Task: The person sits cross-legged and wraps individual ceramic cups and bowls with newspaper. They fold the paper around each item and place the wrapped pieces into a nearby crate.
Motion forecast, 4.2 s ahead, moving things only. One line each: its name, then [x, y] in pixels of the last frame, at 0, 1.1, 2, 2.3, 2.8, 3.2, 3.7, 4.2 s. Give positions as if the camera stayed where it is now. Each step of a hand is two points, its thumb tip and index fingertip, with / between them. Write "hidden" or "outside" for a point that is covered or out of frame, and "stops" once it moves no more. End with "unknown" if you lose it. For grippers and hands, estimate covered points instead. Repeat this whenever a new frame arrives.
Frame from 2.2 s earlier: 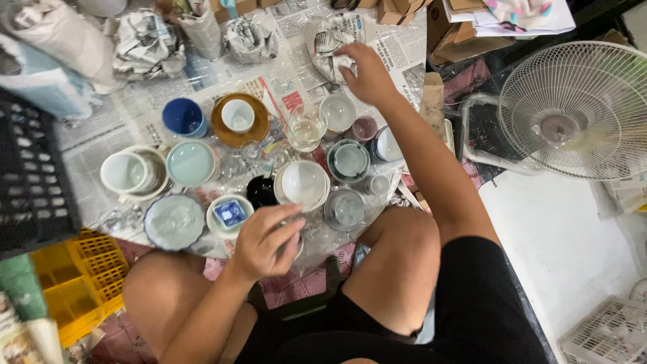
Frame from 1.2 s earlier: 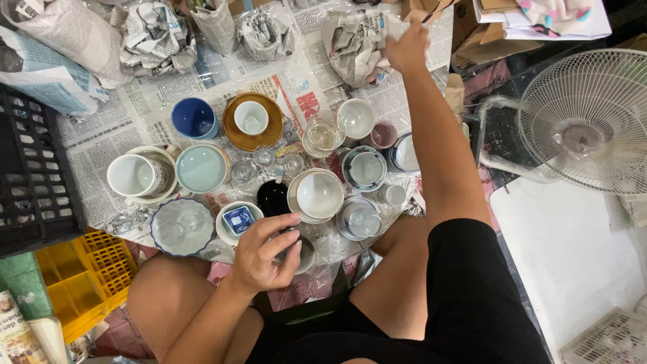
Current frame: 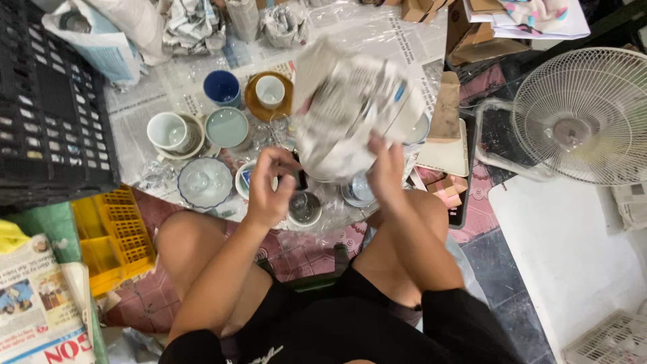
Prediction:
pink ceramic dish: hidden [311, 181] [354, 153] [363, 69] [378, 47] [376, 85] [364, 93] hidden
newspaper sheet with blue headline: [354, 111] [336, 156] [394, 129] [481, 115] [521, 109] [503, 93] [481, 87] [390, 108]
left hand: [292, 177]/[288, 159] [296, 185]/[289, 186] [343, 144]/[334, 138] [332, 65]/[332, 76] [359, 44]/[347, 56] [365, 71]/[353, 82] [362, 64]/[356, 64] [335, 67]/[334, 47]
right hand: [378, 141]/[377, 130] [369, 162]/[368, 148] [432, 146]/[426, 132] [497, 159]/[493, 144] [513, 170]/[510, 156] [510, 161]/[507, 147] [501, 156]/[499, 140] [432, 145]/[440, 122]

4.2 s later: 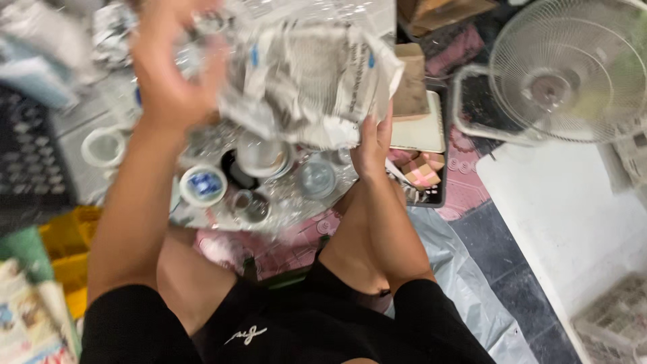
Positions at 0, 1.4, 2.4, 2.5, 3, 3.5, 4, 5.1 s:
newspaper sheet with blue headline: [308, 83] [195, 278] [259, 268] [264, 272] [270, 276] [256, 282] [251, 303] [258, 293]
left hand: [222, 47]/[211, 26] [122, 249]/[67, 237] [155, 291]/[201, 245] [155, 276]/[217, 255] [236, 263]/[235, 239] [190, 282]/[202, 281] [185, 308]/[200, 293] [248, 276]/[243, 267]
right hand: [372, 116]/[382, 91] [279, 271]/[260, 245] [302, 217]/[291, 211] [302, 223]/[290, 217] [292, 243]/[287, 228] [293, 242]/[290, 237] [325, 240]/[294, 250] [289, 257]/[277, 244]

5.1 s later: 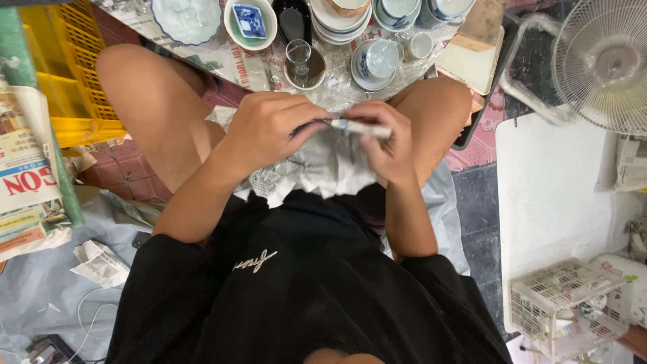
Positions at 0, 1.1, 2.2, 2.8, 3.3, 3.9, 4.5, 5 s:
newspaper sheet with blue headline: [321, 154] [305, 86] [311, 84] [306, 106] [306, 95] [299, 142] [299, 163] [310, 132]
left hand: [324, 128]/[322, 116] [285, 95]/[282, 80] [292, 103]/[284, 102] [279, 119]/[278, 112] [276, 114]/[272, 99] [233, 121]/[258, 126] [306, 152]/[304, 121] [301, 133]/[296, 121]
right hand: [359, 130]/[357, 109] [368, 140]/[381, 67] [334, 116]/[345, 83] [338, 123]/[340, 103] [341, 111]/[345, 95] [347, 129]/[341, 128] [329, 145]/[325, 138] [322, 142]/[336, 86]

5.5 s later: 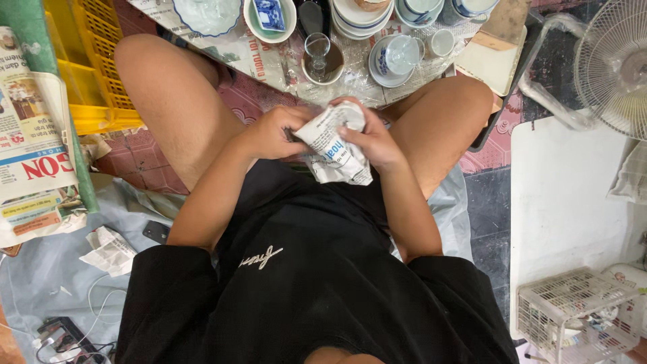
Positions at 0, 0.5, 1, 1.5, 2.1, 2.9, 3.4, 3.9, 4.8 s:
newspaper sheet with blue headline: [334, 145] [328, 160] [318, 112] [330, 104] [329, 96] [327, 112] [318, 119] [325, 112] [320, 134]
left hand: [310, 152]/[316, 137] [325, 157]/[325, 135] [315, 105]/[295, 94] [309, 104]/[308, 85] [313, 106]/[293, 61] [315, 129]/[320, 104] [310, 132]/[312, 116] [309, 114]/[310, 104] [315, 146]/[314, 136]
right hand: [337, 130]/[333, 103] [323, 142]/[329, 102] [324, 130]/[343, 82] [347, 107]/[353, 94] [346, 104]/[350, 91] [322, 138]/[345, 97] [331, 125]/[332, 106] [342, 111]/[350, 97] [330, 124]/[329, 112]

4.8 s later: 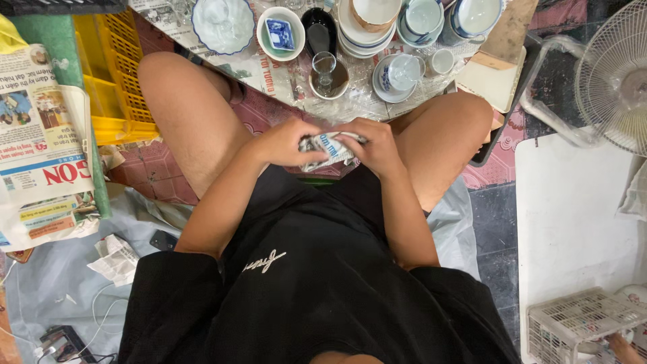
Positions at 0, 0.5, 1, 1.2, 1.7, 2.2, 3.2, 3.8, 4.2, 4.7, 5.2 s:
newspaper sheet with blue headline: [329, 148] [328, 147] [337, 125] [330, 112] [328, 128] [326, 131] [324, 130] [324, 130] [269, 97] hidden hidden
left hand: [324, 159]/[323, 149] [329, 148]/[330, 142] [329, 130]/[328, 120] [326, 124]/[327, 110] [317, 123]/[326, 112] [309, 122]/[325, 107] [321, 119]/[310, 124] [319, 134]/[315, 121] [241, 79]/[234, 56] unknown
right hand: [338, 138]/[337, 127] [338, 137]/[338, 129] [334, 138]/[360, 99] [331, 130]/[341, 115] [337, 128]/[334, 113] [329, 133]/[331, 110] [331, 129]/[333, 133] [331, 128]/[333, 128] [313, 134]/[322, 90] [242, 168]/[232, 129] [236, 158]/[226, 119]

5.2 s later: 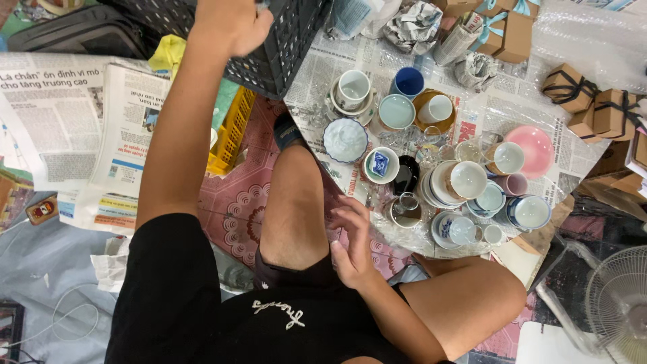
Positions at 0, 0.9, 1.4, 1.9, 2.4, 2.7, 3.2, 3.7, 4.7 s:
small newspaper-wrapped cup: [475, 71] [475, 71] [475, 71] [470, 76] [493, 66] [487, 106] [448, 189] [372, 208] [383, 215]
right hand: [333, 240]/[341, 210] [439, 197]/[452, 176] [501, 121]/[499, 112] [457, 101]/[460, 100] [488, 94]/[486, 87] [484, 151]/[480, 133] [450, 234]/[456, 215] [393, 250]/[406, 227] [423, 283]/[403, 240]

